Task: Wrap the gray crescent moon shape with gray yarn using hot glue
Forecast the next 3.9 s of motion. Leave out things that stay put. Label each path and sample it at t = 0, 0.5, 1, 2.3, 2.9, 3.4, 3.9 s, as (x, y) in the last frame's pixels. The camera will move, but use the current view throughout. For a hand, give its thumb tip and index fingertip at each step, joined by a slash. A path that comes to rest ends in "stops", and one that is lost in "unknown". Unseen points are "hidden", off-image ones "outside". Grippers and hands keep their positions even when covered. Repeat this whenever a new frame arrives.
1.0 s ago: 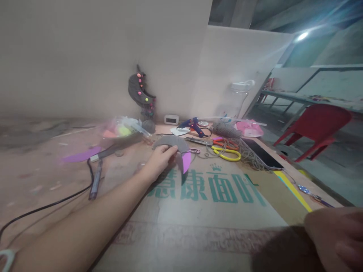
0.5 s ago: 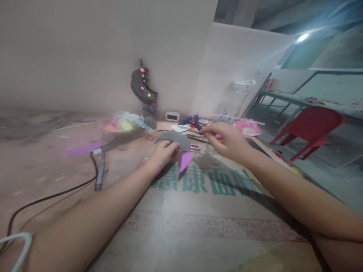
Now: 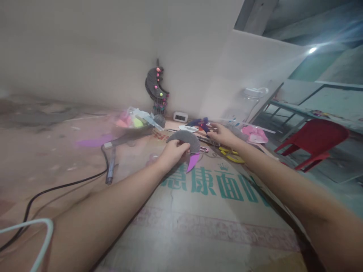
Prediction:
blue hot glue gun: (201, 123) (204, 121) (224, 120) (220, 157) stops
left hand: (190, 145)/(187, 151) (190, 139)/(186, 147) (189, 139)/(186, 148) (186, 135)/(183, 144) stops
right hand: (206, 134)/(208, 126) (203, 129)/(205, 125) (214, 128)/(212, 129) (209, 164)/(203, 160) (208, 160)/(212, 166) (207, 160)/(209, 162) (206, 160)/(209, 163)

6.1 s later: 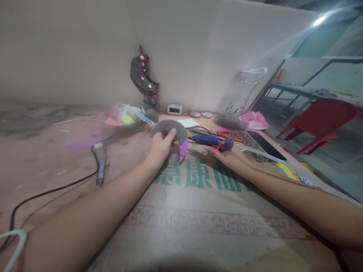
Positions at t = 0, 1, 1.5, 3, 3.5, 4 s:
blue hot glue gun: (213, 142) hidden hidden (197, 114) stops

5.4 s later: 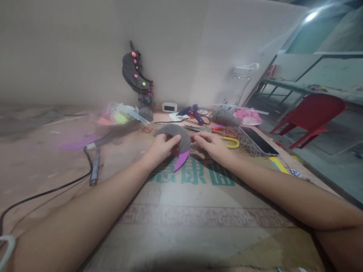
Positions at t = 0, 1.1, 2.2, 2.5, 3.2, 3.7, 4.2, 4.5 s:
gray yarn-wrapped crescent with purple tip: (180, 131) (184, 128) stops
left hand: (183, 136)/(182, 141) (187, 149)/(187, 137) (187, 150)/(186, 139) (187, 149)/(186, 139) (191, 151)/(187, 139) (189, 147)/(185, 135) (188, 149)/(188, 136) (189, 149)/(188, 136)
right hand: (193, 137)/(190, 141) (192, 141)/(190, 141) (190, 142)/(192, 145) (190, 142)/(191, 146) (191, 140)/(194, 145) (189, 144)/(188, 145) stops

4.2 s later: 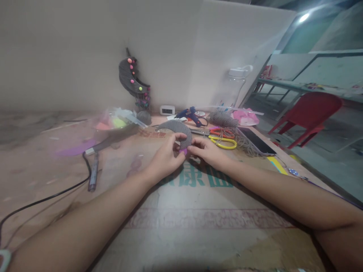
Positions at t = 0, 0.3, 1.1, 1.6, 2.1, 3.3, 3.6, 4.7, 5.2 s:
left hand: (186, 151)/(185, 139) (186, 151)/(185, 139) (185, 151)/(184, 139) (184, 151)/(184, 139) (186, 150)/(184, 139) (184, 151)/(183, 141) (186, 150)/(184, 139) (179, 139)/(177, 138) (183, 142)/(186, 143)
right hand: (186, 148)/(187, 150) (186, 147)/(188, 150) (190, 139)/(195, 149) (189, 142)/(193, 147) (188, 142)/(192, 148) (187, 145)/(190, 150) (188, 142)/(191, 147) (187, 145)/(190, 149) (189, 145)/(189, 144)

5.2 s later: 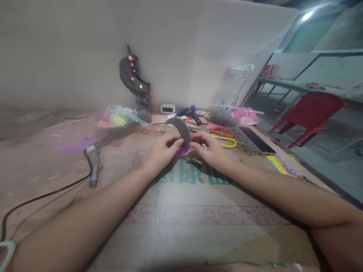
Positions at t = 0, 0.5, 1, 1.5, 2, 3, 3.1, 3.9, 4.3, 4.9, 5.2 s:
gray yarn-wrapped crescent with purple tip: (183, 129) (179, 129) (168, 125) (167, 128) (167, 129) (170, 144) (169, 142) (163, 138) (162, 135) stops
blue hot glue gun: (189, 112) (189, 112) (189, 112) (189, 112) (189, 112) (189, 110) (192, 106) (202, 142) (197, 150) stops
left hand: (183, 140)/(186, 142) (178, 133)/(182, 142) (170, 127)/(168, 144) (172, 131)/(168, 140) (173, 133)/(169, 138) (171, 150)/(167, 147) (170, 147)/(166, 146) (166, 138)/(163, 142) stops
right hand: (189, 144)/(189, 142) (190, 146)/(185, 143) (190, 142)/(189, 142) (191, 139)/(192, 142) (189, 139)/(187, 137) (188, 117)/(190, 116) (189, 113)/(192, 114) (198, 149)/(199, 149) (192, 156)/(198, 156) stops

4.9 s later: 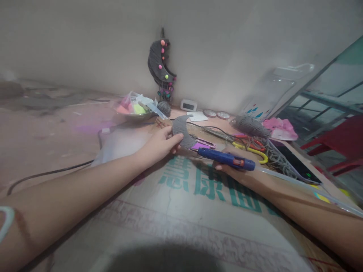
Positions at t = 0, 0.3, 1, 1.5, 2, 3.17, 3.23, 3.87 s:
right hand: (214, 163)/(219, 165) (213, 162)/(218, 164) (211, 163)/(220, 164) (211, 163)/(221, 164) (212, 162)/(222, 164) (217, 158)/(216, 157) (217, 158)/(216, 156) (219, 157)/(220, 157)

